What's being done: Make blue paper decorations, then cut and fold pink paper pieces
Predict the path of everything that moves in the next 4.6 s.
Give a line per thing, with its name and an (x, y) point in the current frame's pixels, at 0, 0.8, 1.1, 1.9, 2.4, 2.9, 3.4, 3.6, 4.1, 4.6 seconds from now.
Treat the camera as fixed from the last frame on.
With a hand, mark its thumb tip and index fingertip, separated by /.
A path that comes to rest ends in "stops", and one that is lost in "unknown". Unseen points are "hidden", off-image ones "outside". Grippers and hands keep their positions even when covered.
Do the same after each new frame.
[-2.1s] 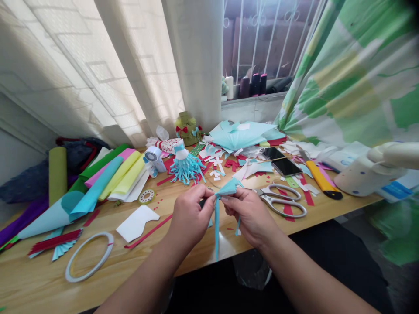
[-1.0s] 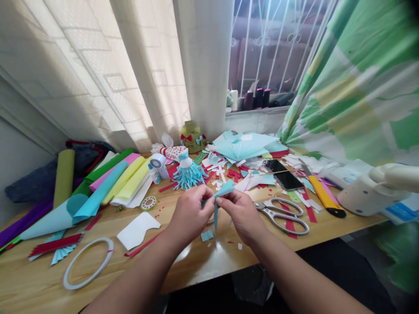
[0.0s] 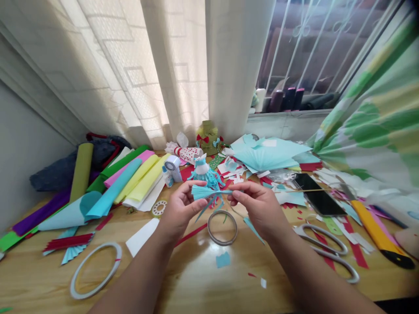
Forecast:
light blue pleated paper bow: (216, 193) (219, 201) (224, 198) (284, 255) (225, 241) stops
small white tape roll: (223, 228) (223, 228) (223, 228) (218, 224) (188, 195) (220, 219) (221, 218) (220, 219) (209, 212) (212, 227)
silver-handled scissors: (314, 243) (314, 243) (314, 243) (314, 243) (314, 243) (314, 243) (314, 243) (314, 243) (300, 239) (327, 273)
left hand: (207, 200)/(204, 185) (199, 194)/(195, 184) (172, 192)/(167, 185) (218, 235)/(217, 237) (195, 209)/(192, 210) (226, 244)/(225, 244) (226, 246)/(230, 247) (222, 239)/(224, 235) (207, 234)/(208, 223) (209, 240)/(205, 238)
right hand: (233, 193)/(230, 190) (232, 196)/(229, 193) (244, 200)/(242, 191) (309, 285)/(309, 281) (245, 255)/(237, 255) (246, 249)/(244, 226) (250, 244)/(251, 249) (253, 256)/(248, 253) (319, 251)/(300, 230) (314, 287)/(315, 247)

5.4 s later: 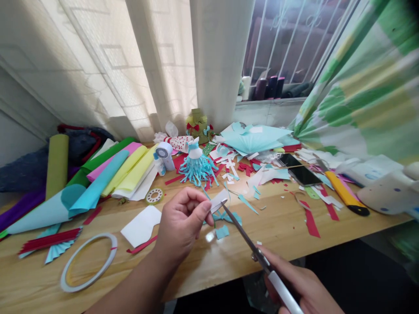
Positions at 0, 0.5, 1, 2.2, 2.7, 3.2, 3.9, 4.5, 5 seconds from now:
light blue pleated paper bow: (218, 217) (218, 217) (218, 217) (218, 217) (218, 217) (218, 217) (224, 217) (231, 225) (233, 219)
small white tape roll: (213, 205) (211, 206) (167, 187) (174, 192) stops
silver-handled scissors: (263, 262) (264, 260) (306, 251) (291, 264) (292, 255) (299, 206) (278, 201) (286, 201) (286, 201)
small white piece of tape: hidden (216, 201) (141, 218) (241, 220) (232, 222) (225, 200) (223, 196) (224, 179) (223, 182)
left hand: (209, 201)/(206, 205) (213, 203)/(210, 207) (168, 207)/(170, 186) (234, 211)/(233, 220) (233, 217)/(230, 224) (220, 205)/(221, 204) (219, 218)/(228, 200) (231, 221)/(219, 185) (234, 219)/(224, 188)
right hand: (271, 307)/(251, 247) (273, 303)/(255, 248) (303, 268)/(299, 227) (310, 280)/(290, 244) (310, 264)/(288, 232) (303, 221)/(297, 199) (280, 210)/(275, 203) (244, 224)/(238, 220) (238, 224)/(233, 215)

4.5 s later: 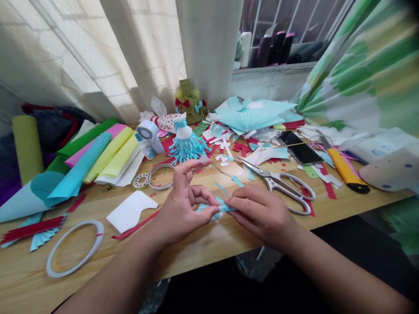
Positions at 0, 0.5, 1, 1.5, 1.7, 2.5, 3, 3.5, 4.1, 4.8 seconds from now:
light blue pleated paper bow: (221, 208) (224, 202) (222, 198) (213, 190) (212, 189) (243, 216) (231, 191) (238, 180) (227, 180) (235, 192)
small white piece of tape: (210, 160) (209, 164) (203, 158) (180, 151) (178, 149) (258, 166) (232, 164) hidden hidden hidden
left hand: (218, 207)/(203, 168) (221, 205)/(209, 171) (219, 198)/(201, 166) (202, 189)/(182, 158) (203, 189)/(181, 156) (259, 216)/(261, 174) (230, 195)/(243, 160) (241, 190)/(221, 158) (235, 177)/(231, 177) (240, 187)/(239, 189)
right hand: (234, 209)/(226, 205) (227, 209)/(222, 200) (225, 201)/(223, 202) (211, 191)/(208, 195) (209, 192)/(206, 196) (261, 169)/(265, 172) (251, 186)/(251, 164) (257, 177)/(265, 158) (252, 184)/(265, 166) (249, 182)/(254, 191)

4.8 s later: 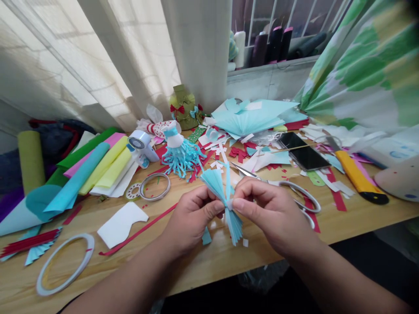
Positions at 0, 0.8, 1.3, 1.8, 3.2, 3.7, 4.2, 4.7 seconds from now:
light blue pleated paper bow: (228, 205) (227, 207) (229, 215) (224, 207) (226, 206) (225, 207) stops
left hand: (226, 205)/(225, 206) (226, 208)/(224, 214) (231, 214)/(226, 222) (225, 209)/(221, 211) (224, 205)/(217, 218) stops
right hand: (233, 201)/(239, 211) (228, 203)/(238, 214) (231, 206)/(261, 220) (244, 228)/(225, 208) (233, 202)/(229, 208) (234, 205)/(228, 207) (232, 206)/(226, 208) (233, 208)/(233, 218)

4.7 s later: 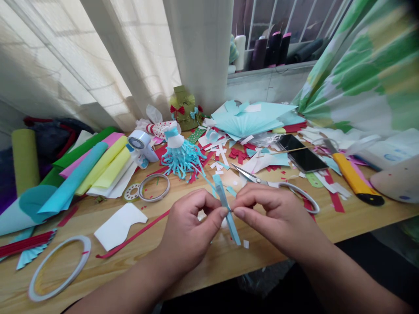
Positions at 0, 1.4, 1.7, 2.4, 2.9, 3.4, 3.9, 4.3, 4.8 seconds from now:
light blue pleated paper bow: (228, 211) (231, 211) (231, 213) (231, 213) (229, 212) (232, 215) (232, 213) (232, 213) (236, 217)
left hand: (225, 209)/(218, 219) (229, 213)/(228, 220) (228, 217)/(233, 220) (230, 216)/(231, 223) (228, 213)/(225, 222) (230, 215)/(227, 223) (230, 214)/(226, 225) (229, 214)/(227, 224) (224, 223)/(236, 226)
right hand: (235, 208)/(235, 218) (240, 207)/(239, 218) (239, 210)/(240, 219) (236, 211)/(241, 223) (237, 211)/(233, 213) (239, 215)/(236, 222) (240, 211)/(236, 221) (240, 211)/(233, 218) (247, 217)/(242, 223)

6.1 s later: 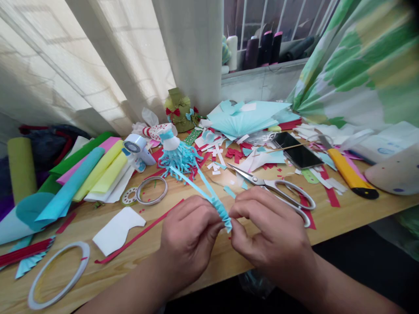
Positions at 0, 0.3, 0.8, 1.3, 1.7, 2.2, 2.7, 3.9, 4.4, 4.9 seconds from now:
light blue pleated paper bow: (225, 218) (225, 212) (225, 213) (221, 206) (223, 208) (225, 210) (229, 213) (220, 210) (219, 206) (225, 184)
left hand: (223, 221)/(228, 228) (223, 215)/(220, 225) (223, 212)/(216, 224) (219, 207)/(215, 220) (222, 212)/(218, 226) (224, 210)/(216, 226) (224, 216)/(227, 218) (220, 212)/(220, 206) (219, 206)/(216, 205) (166, 185)/(164, 192)
right hand: (237, 214)/(233, 226) (237, 208)/(236, 218) (233, 210)/(231, 219) (233, 207)/(226, 211) (234, 207)/(226, 213) (234, 207)/(232, 219) (239, 206)/(237, 218) (249, 226)/(224, 211) (257, 251)/(242, 212) (244, 193)/(242, 187)

